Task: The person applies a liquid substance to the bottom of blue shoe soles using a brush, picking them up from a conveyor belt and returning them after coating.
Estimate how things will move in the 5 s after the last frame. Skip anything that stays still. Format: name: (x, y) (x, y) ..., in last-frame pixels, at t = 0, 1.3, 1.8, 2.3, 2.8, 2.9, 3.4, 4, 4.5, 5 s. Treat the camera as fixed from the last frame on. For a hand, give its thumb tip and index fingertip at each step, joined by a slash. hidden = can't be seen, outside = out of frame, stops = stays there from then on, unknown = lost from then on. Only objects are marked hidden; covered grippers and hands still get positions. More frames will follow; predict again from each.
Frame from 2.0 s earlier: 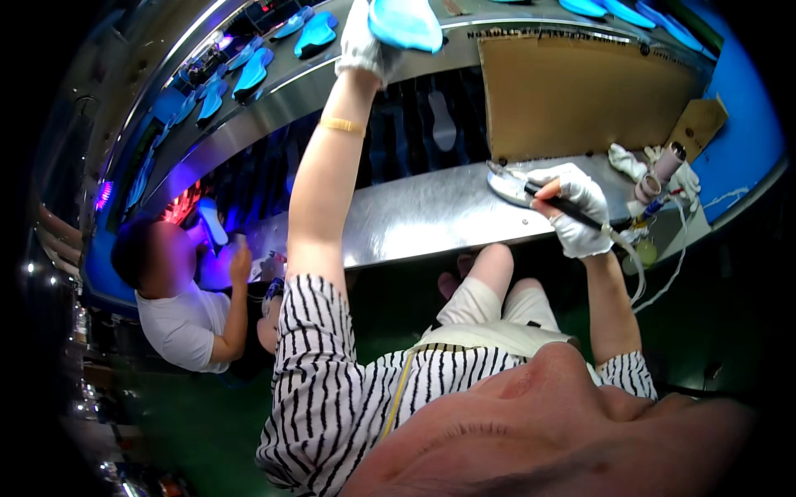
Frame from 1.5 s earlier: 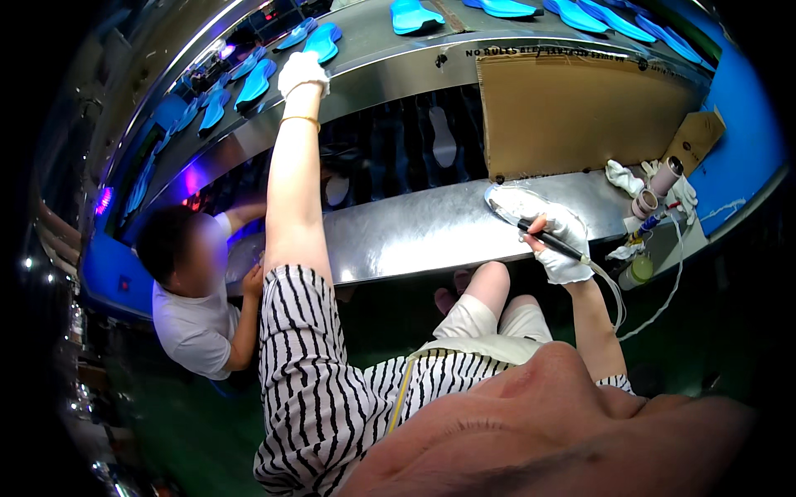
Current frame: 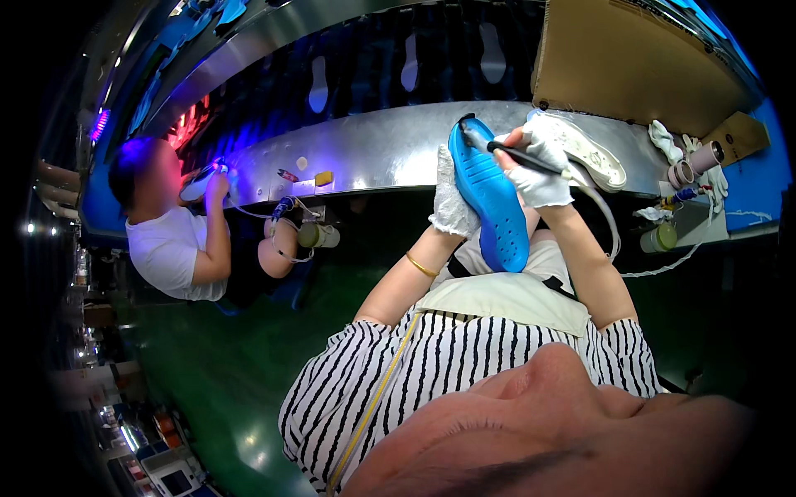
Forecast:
blue shoe sole: (490, 195) (461, 168) (420, 131) (459, 130) (469, 137) (470, 136) (443, 117) (475, 173) (478, 178) (447, 157)
black-handled brush with feed tube: (512, 153) (518, 196) (504, 202) (512, 195) (505, 179) (502, 183) (525, 168) (545, 153) (517, 175) (504, 207)
left hand: (431, 149)/(477, 138) (413, 155)/(480, 147) (364, 145)/(446, 100) (404, 130)/(473, 114) (469, 98)/(482, 112) (471, 97)/(482, 111) (427, 74)/(457, 83) (448, 148)/(487, 144) (434, 143)/(482, 138) (404, 132)/(457, 121)
right hand: (493, 158)/(502, 148) (502, 205)/(506, 196) (493, 207)/(496, 198) (502, 209)/(500, 202) (500, 195)/(495, 190) (499, 196)/(492, 192) (519, 180)/(518, 175) (529, 152)/(537, 144) (503, 178)/(507, 165) (490, 209)/(489, 196)

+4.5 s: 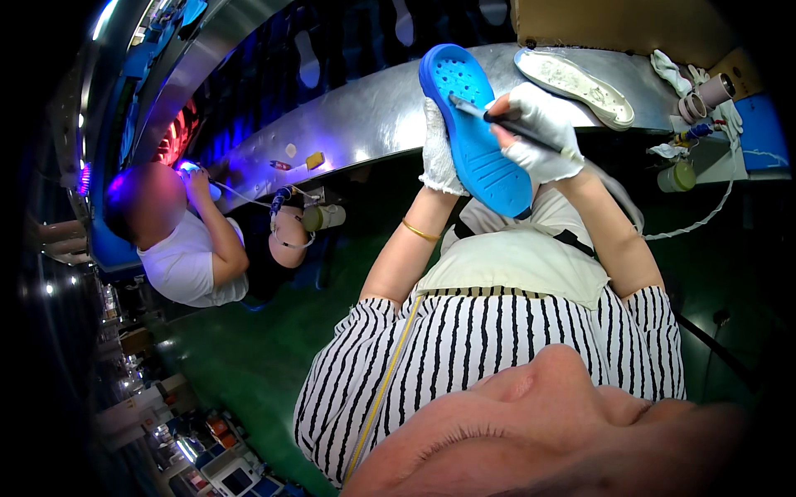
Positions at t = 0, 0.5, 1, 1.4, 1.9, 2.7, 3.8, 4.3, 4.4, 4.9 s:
blue shoe sole: (474, 132) (438, 113) (449, 78) (428, 71) (434, 69) (481, 80) (461, 65) (452, 79) (461, 79) (479, 81)
black-handled brush with feed tube: (512, 125) (502, 163) (507, 151) (497, 156) (507, 138) (505, 131) (506, 147) (495, 126) (515, 96) (540, 38)
left hand: (417, 102)/(471, 88) (383, 97)/(440, 74) (391, 95)/(453, 66) (372, 92)/(432, 51) (373, 76)/(434, 47) (439, 51)/(478, 67) (414, 67)/(458, 56) (413, 93)/(450, 74) (416, 89)/(455, 71) (432, 80)/(487, 66)
right hand: (497, 131)/(499, 115) (487, 167)/(484, 152) (493, 156)/(495, 145) (485, 165)/(484, 155) (497, 154)/(494, 146) (498, 147)/(490, 142) (488, 150)/(491, 142) (475, 134)/(477, 129) (491, 100)/(494, 96) (508, 38)/(512, 34)

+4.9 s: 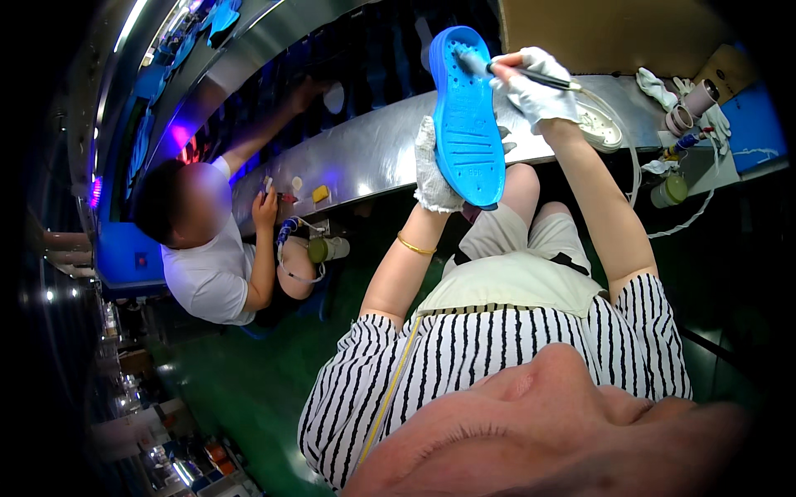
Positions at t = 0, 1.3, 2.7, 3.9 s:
blue shoe sole: (468, 117) outside hidden hidden
blue shoe sole: (224, 21) outside (473, 182) (450, 170)
black-handled brush with feed tube: (520, 72) (582, 122) (499, 129) (507, 191)
left hand: (422, 119)/(473, 103) outside (407, 145)/(459, 120) (401, 161)/(470, 144)
right hand: (490, 74)/(494, 70) (558, 125)/(566, 116) (480, 135)/(486, 123) (497, 196)/(502, 188)

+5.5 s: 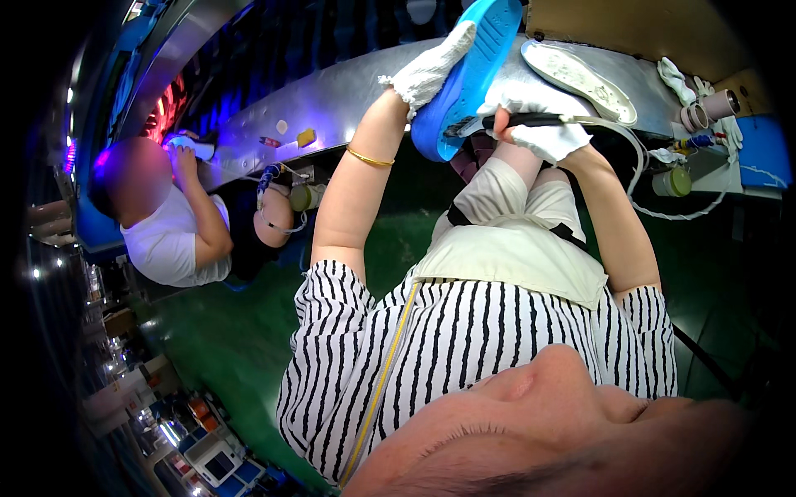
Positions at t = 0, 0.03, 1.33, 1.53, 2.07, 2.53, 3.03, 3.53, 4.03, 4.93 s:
blue shoe sole: (468, 77) (468, 76) (480, 120) (479, 112) (445, 91) (449, 62) (428, 54) (437, 46) (464, 47) (463, 47)
black-handled brush with feed tube: (512, 121) (510, 122) (524, 113) (521, 106) (508, 133) (504, 143) (517, 124) (511, 144) (503, 127) (511, 138)
left hand: (472, 34)/(481, 53) (473, 34)/(481, 54) (437, 83)/(484, 75) (428, 76)/(477, 66) (380, 66)/(447, 49) (388, 75)/(455, 51) (369, 66)/(438, 27) (366, 43)/(448, 16) (406, 25)/(463, 30) (405, 31)/(465, 32)
right hand: (507, 139)/(503, 134) (507, 140)/(503, 135) (506, 110)/(514, 95) (504, 112)/(509, 96) (493, 139)/(493, 126) (491, 146)/(495, 134) (498, 135)/(498, 126) (502, 159)/(502, 150) (506, 143)/(502, 134) (496, 151)/(497, 140)

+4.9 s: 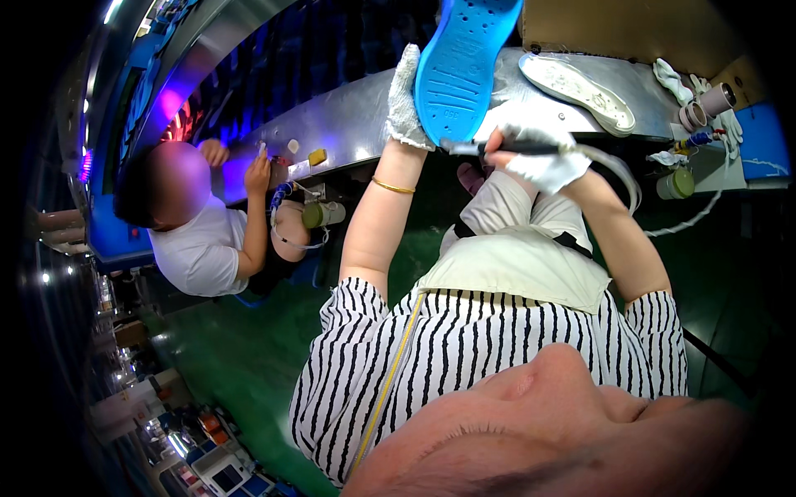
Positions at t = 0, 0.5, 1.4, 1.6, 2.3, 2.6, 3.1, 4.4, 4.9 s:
blue shoe sole: (460, 65) (451, 65) (477, 89) (483, 90) (460, 80) (466, 91) (471, 82) hidden hidden
blue shoe sole: hidden hidden hidden hidden hidden hidden hidden outside (469, 171)
black-handled brush with feed tube: (507, 148) (492, 144) (548, 56) (531, 46) (507, 127) (540, 93) (573, 49) (583, 96) (570, 111)
left hand: (406, 52)/(461, 50) (410, 73)/(460, 57) (432, 88)/(489, 75) (436, 82)/(494, 76) (407, 81)/(460, 65) (410, 89)/(472, 78) (414, 75)/(485, 68) (173, 6)/outside (400, 94)/(473, 92)
right hand: (494, 161)/(495, 150) (474, 146)/(480, 142) (524, 44)/(526, 43) (512, 53)/(517, 43) (503, 136)/(498, 126) (523, 111)/(524, 96) (557, 48)/(567, 39) (567, 95)/(574, 80) (553, 111)/(561, 101)

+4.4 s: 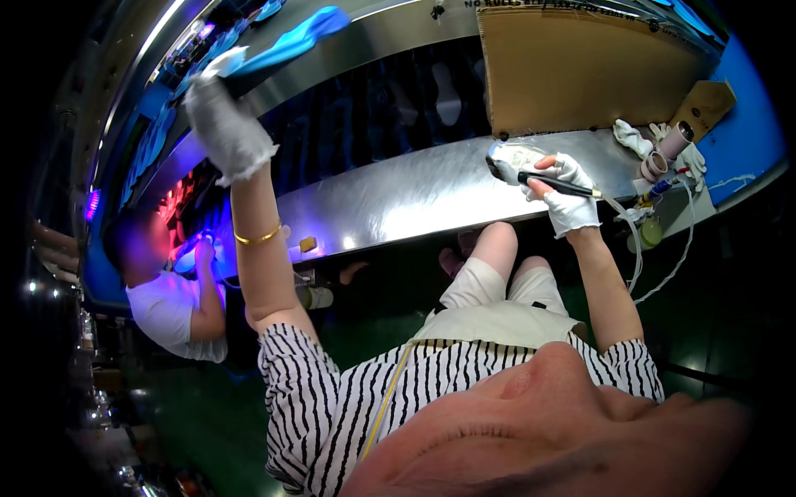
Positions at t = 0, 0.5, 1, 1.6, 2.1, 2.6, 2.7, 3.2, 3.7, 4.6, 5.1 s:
blue shoe sole: (284, 47) (445, 260) (466, 240) (443, 241) (445, 225) (399, 193) (390, 193) (417, 189) (444, 196) (362, 192) (462, 239)
black-handled brush with feed tube: (542, 181) (531, 198) (482, 219) (473, 257) (498, 248) (478, 249) (477, 249) (486, 242) (475, 238) (499, 199) (495, 200)
left hand: (198, 85)/(222, 71) (384, 193)/(447, 189) (408, 195)/(458, 182) (382, 195)/(448, 184) (401, 215)/(460, 201) (348, 210)/(418, 160) (341, 212)/(410, 155) (357, 205)/(430, 159) (433, 163)/(454, 172) (329, 163)/(384, 148) (424, 209)/(464, 200)
right hand: (528, 183)/(534, 168) (516, 200)/(523, 190) (470, 218)/(474, 204) (466, 259)/(467, 249) (487, 256)/(491, 247) (473, 252)/(474, 245) (476, 253)/(476, 243) (480, 256)/(478, 247) (473, 254)/(470, 251) (492, 203)/(499, 194) (481, 205)/(488, 195)

